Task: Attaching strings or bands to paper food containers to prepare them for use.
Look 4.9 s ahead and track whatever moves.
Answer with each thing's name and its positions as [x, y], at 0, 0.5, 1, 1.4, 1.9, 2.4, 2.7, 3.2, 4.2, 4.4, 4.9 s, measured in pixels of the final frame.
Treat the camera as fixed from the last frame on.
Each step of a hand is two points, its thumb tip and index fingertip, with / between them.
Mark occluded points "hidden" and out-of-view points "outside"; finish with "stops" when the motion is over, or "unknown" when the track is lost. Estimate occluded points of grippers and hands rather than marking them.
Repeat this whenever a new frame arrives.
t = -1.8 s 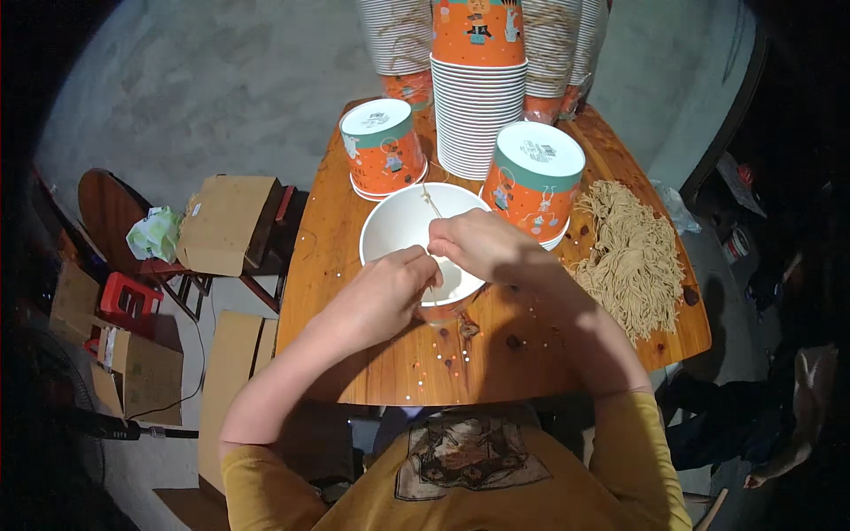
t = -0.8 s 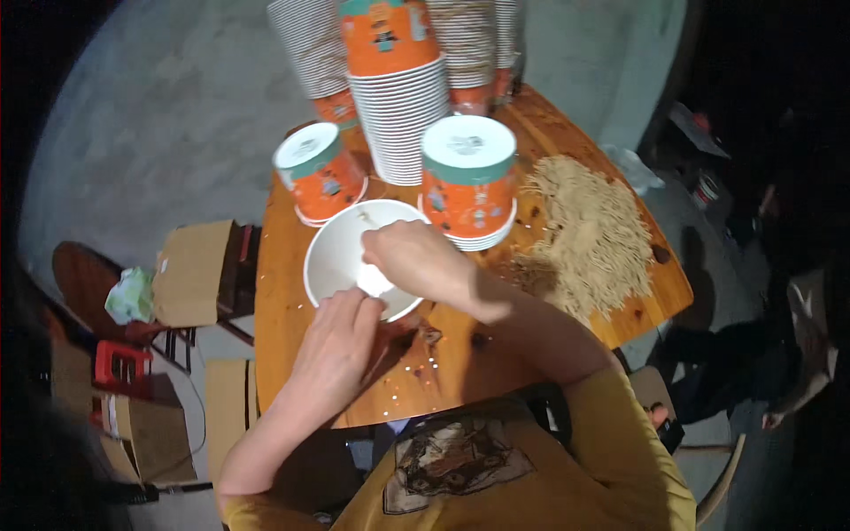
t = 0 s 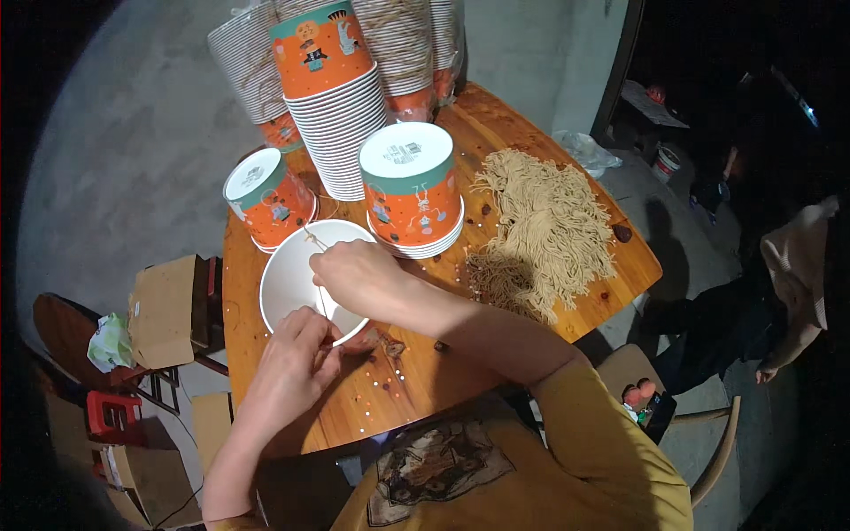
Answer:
orange Halloween paper bucket: [320, 288] [310, 294] [295, 292] [249, 153] [244, 176] [268, 165] [262, 164] [271, 177] stops
orange Halloween paper bucket: [410, 183] [410, 183] [410, 183] [410, 183] [410, 183] [410, 183] [410, 183] [410, 183] [418, 171] [410, 159] [415, 90]
piece of beige twine: [319, 272] [314, 245] hidden hidden hidden hidden hidden hidden hidden hidden hidden
left hand: [331, 357]/[327, 341] [323, 365]/[325, 344] [242, 259]/[249, 264] [207, 180]/[215, 164] [219, 200]/[226, 197] [224, 199]/[229, 187] [230, 189]/[211, 196] [285, 220]/[241, 203] [432, 246]/[372, 196] [430, 240]/[381, 195] [411, 222]/[368, 187]
right hand: [319, 279]/[331, 274] [315, 274]/[318, 265] [497, 263]/[483, 251] [607, 276]/[603, 260] [662, 297]/[662, 281] [655, 317]/[658, 294] [641, 377]/[649, 379] [599, 333]/[591, 339] [439, 159]/[440, 151] [435, 146]/[436, 138] [485, 87]/[484, 76]

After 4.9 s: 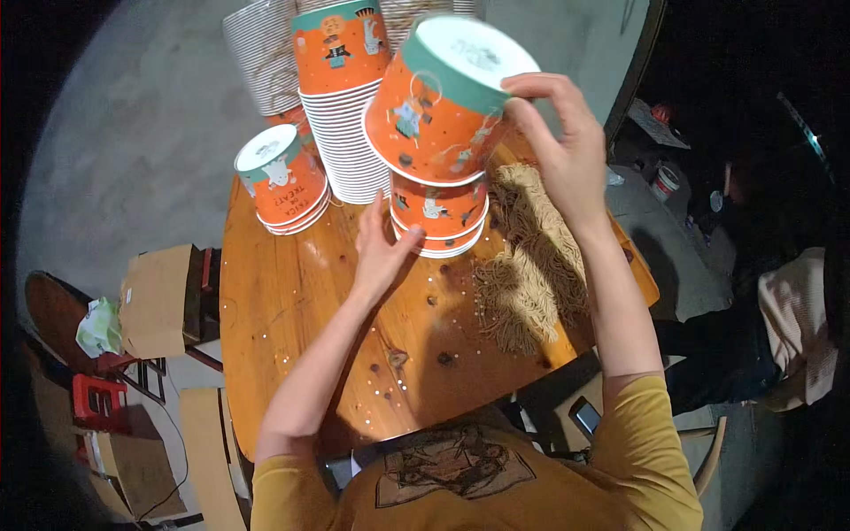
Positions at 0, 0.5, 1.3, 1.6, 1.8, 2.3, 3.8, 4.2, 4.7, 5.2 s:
orange Halloween paper bucket: [448, 102] [334, 198] [325, 266] [325, 266] [325, 266] [325, 266] [323, 263] [322, 262] [325, 271] [325, 271]
piece of beige twine: hidden hidden hidden [407, 329] [420, 302] [391, 324] [377, 278] [377, 280] [375, 275] [363, 247]
left hand: [422, 232]/[380, 191] [293, 254]/[294, 223] [424, 350]/[417, 305] [383, 354]/[402, 363] [367, 348]/[378, 355] [393, 349]/[387, 331] [359, 295]/[359, 269] [361, 290]/[360, 268] [371, 270]/[367, 278] [349, 237]/[342, 245]
right hand: [519, 108]/[519, 96] [538, 213]/[534, 205] [432, 323]/[429, 311] [446, 300]/[442, 289] [474, 275]/[471, 271] [401, 327]/[387, 318] [378, 280]/[390, 278] [378, 282]/[388, 281] [377, 278]/[385, 279] [385, 257]/[384, 251]

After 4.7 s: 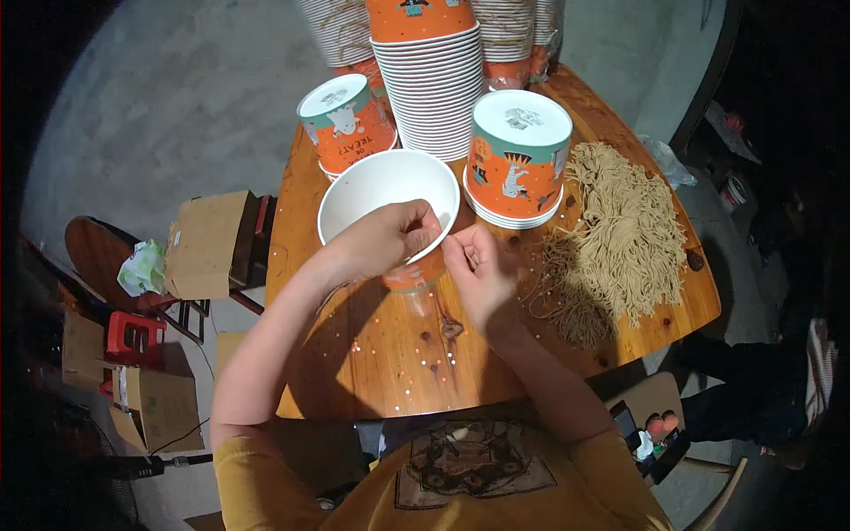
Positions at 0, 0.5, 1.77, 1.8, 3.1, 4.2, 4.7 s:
piece of beige twine: [441, 239] [432, 207] [469, 220] [471, 217] [461, 238] stops
left hand: [438, 232]/[432, 241] [418, 194]/[409, 202] [449, 222]/[452, 222] [450, 223]/[454, 222] [456, 229]/[458, 232] [441, 246]/[443, 224] [439, 240]/[438, 221]
right hand: [443, 242]/[451, 244] [455, 220]/[455, 214] [460, 231]/[468, 222] [458, 225]/[466, 216] [446, 256]/[449, 260] [471, 227]/[477, 220] [452, 240]/[470, 236]

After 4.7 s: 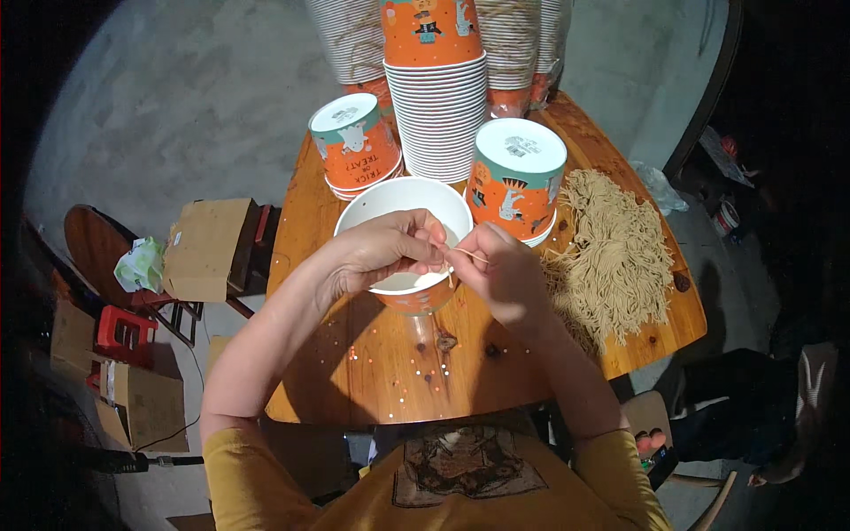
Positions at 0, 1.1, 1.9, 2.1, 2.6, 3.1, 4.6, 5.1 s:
piece of beige twine: [458, 252] [459, 249] [459, 253] [463, 251] [457, 248] [452, 250] [452, 268] [457, 270]
left hand: [441, 256]/[440, 238] [439, 277]/[457, 242] [447, 266]/[454, 248] [453, 276]/[458, 251] [440, 269]/[457, 236] [437, 268]/[459, 223] [434, 269]/[439, 254] [442, 268]/[435, 268]
right hand: [453, 256]/[470, 254] [453, 252]/[461, 260] [457, 256]/[462, 264] [458, 257]/[461, 265] [465, 245]/[459, 251] [459, 254]/[457, 256] [461, 269]/[462, 270] [456, 274]/[461, 273]

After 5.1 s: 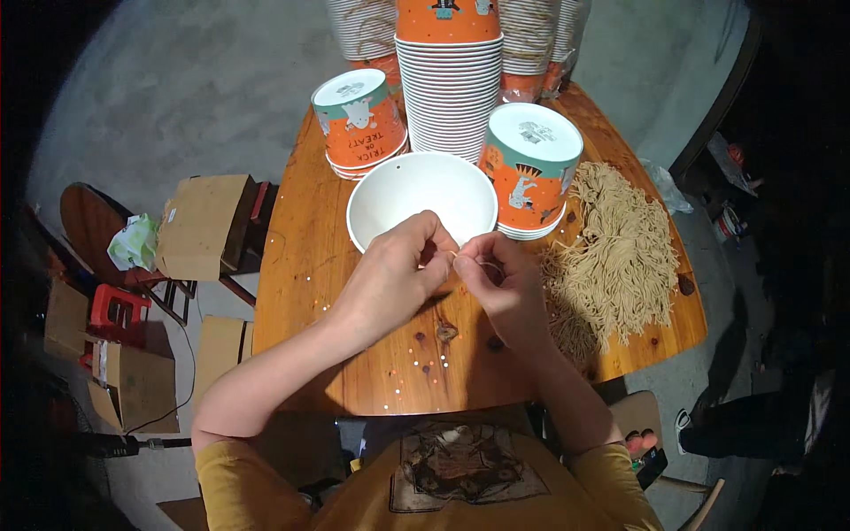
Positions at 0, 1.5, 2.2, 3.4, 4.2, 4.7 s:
left hand: [446, 256]/[438, 255] [452, 248]/[450, 223] [445, 249]/[447, 223] [445, 255]/[442, 247] [439, 239]/[433, 234] [438, 237]/[434, 235]
right hand: [460, 262]/[465, 262] [474, 239]/[467, 244] [482, 232]/[473, 248] [479, 252]/[469, 252] [450, 257]/[463, 249] [463, 257]/[473, 250]

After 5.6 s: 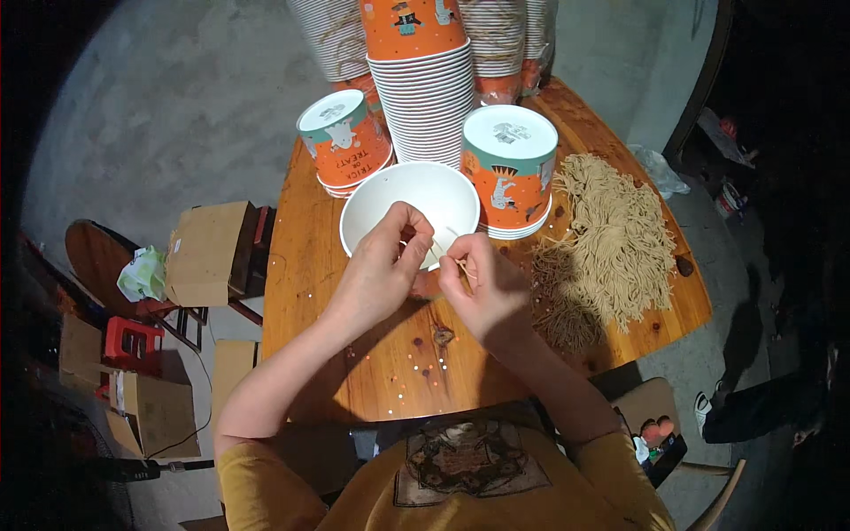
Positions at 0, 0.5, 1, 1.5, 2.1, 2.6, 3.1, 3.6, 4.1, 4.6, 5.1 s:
orange Halloween paper bucket: [410, 228] [410, 228] [410, 228] [413, 232] [410, 247] [403, 243] [397, 242] [403, 243] [393, 239] [366, 246] [366, 246]
piece of beige twine: [453, 260] [453, 261] [447, 269] [461, 267] [417, 241] [407, 232] [406, 238] [405, 236] [425, 193] [427, 215] [430, 230]
left hand: [424, 236]/[417, 235] [425, 238]/[418, 237] [428, 238]/[419, 236] [411, 286]/[405, 274] [400, 256]/[390, 261] [379, 282]/[378, 275] [385, 303]/[386, 285] [358, 291]/[368, 283] [320, 260]/[330, 255] [386, 244]/[393, 226] [459, 295]/[467, 309]
right hand: [445, 261]/[456, 253] [446, 262]/[457, 256] [448, 280]/[458, 277] [487, 265]/[492, 260] [411, 241]/[425, 238] [419, 206]/[432, 203] [413, 209]/[427, 207] [421, 214]/[435, 213] [510, 155]/[483, 146] [504, 211]/[480, 191] [479, 251]/[461, 234]

